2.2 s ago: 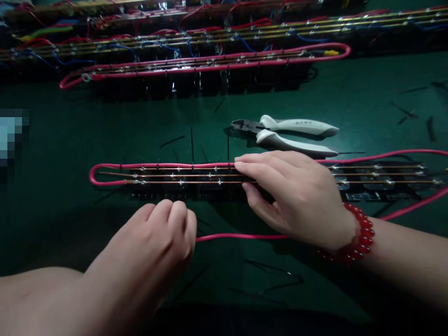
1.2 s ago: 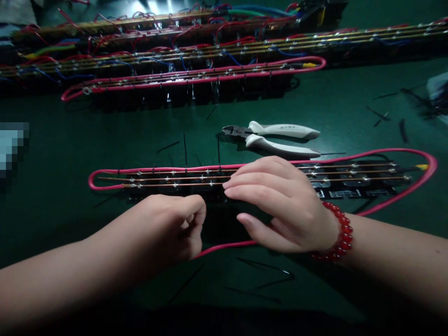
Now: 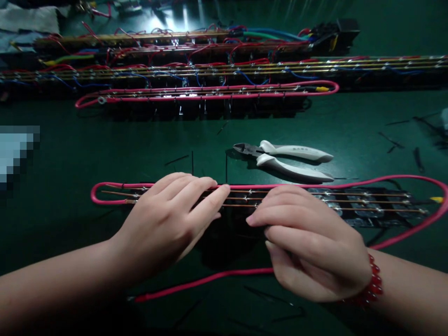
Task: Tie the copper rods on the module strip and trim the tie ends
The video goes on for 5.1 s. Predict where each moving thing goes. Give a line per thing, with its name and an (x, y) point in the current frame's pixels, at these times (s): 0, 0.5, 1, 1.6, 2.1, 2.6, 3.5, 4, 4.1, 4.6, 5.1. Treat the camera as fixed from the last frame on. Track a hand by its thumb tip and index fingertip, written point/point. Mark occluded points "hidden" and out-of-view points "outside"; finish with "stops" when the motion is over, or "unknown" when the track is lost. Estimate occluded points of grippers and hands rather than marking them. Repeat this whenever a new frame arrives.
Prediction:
black module strip with copper rods and pink wire: (266, 202) (248, 200) (239, 201) (241, 211) (237, 209) stops
black cable tie: (237, 227) (247, 225) (251, 227) (251, 229) (250, 231) (247, 225) (242, 215) (230, 196) (232, 202) (243, 199) (244, 203)
left hand: (211, 208)/(226, 187) (208, 208)/(226, 182) (199, 204)/(215, 182) (218, 220)/(221, 211) (220, 217)/(219, 208) (219, 218)/(218, 205) (218, 218)/(219, 205) (218, 218)/(228, 191) (217, 217)/(231, 183) (219, 220)/(239, 198) (219, 220)/(242, 201)
right hand: (271, 235)/(265, 250) (273, 243)/(275, 255) (267, 248)/(269, 257) (256, 243)/(257, 253) (265, 263)/(277, 287) unknown

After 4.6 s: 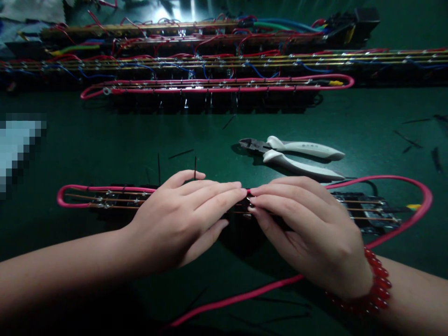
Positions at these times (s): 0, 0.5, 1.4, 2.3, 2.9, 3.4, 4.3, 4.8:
left hand: (223, 217)/(245, 194) (223, 217)/(248, 197) (223, 216)/(246, 194) (224, 223)/(254, 201) (225, 220)/(253, 195) (228, 234)/(252, 196) (224, 224)/(253, 199) (227, 220)/(246, 196)
right hand: (255, 206)/(252, 202) (254, 207)/(251, 205) (255, 207)/(251, 203) (257, 204)/(256, 210) (258, 204)/(252, 204) (260, 202)/(260, 207) (258, 200)/(253, 199) (260, 201)/(256, 205)

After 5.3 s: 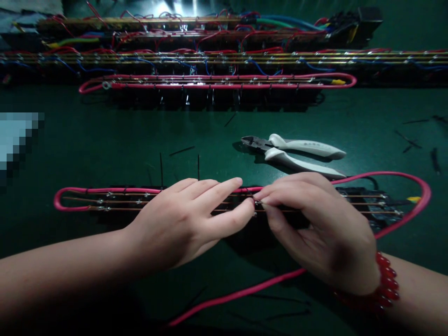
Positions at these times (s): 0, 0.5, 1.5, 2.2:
black cable tie: (253, 197) (251, 196) (241, 181) (240, 174)
left hand: (225, 217)/(248, 200) (223, 215)/(243, 199) (224, 211)/(243, 188) (226, 212)/(240, 181)
right hand: (265, 202)/(260, 203) (265, 207)/(256, 209) (262, 204)/(257, 201) (256, 203)/(241, 190)

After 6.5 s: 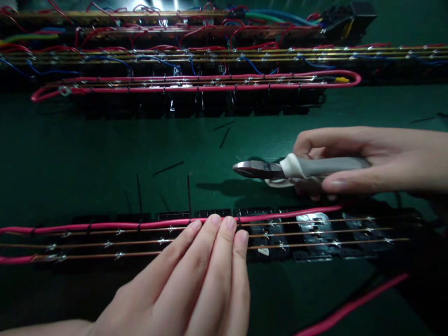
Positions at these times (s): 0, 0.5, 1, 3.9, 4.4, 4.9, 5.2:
black module strip with copper rods and pink wire: (221, 239) (226, 240) (215, 243) (206, 239) stops
white and grey handled side cutters: (300, 171) (280, 182) (257, 196) hidden hidden (184, 202) (189, 200)
left hand: (204, 282)/(242, 249) (230, 290)/(246, 239) (214, 284)/(247, 235) (214, 288)/(242, 233) (213, 289)/(240, 232) (227, 283)/(240, 234) (223, 289)/(240, 237)

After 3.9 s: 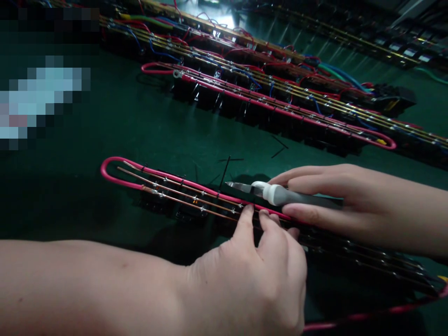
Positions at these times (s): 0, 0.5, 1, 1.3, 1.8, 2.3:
white and grey handled side cutters: hidden hidden (258, 192) (257, 193) (339, 172) (328, 179)
left hand: (278, 261)/(298, 231) (278, 261)/(295, 230) (288, 261)/(293, 232) (286, 264)/(293, 234) (280, 268)/(304, 235) (285, 260)/(307, 234)

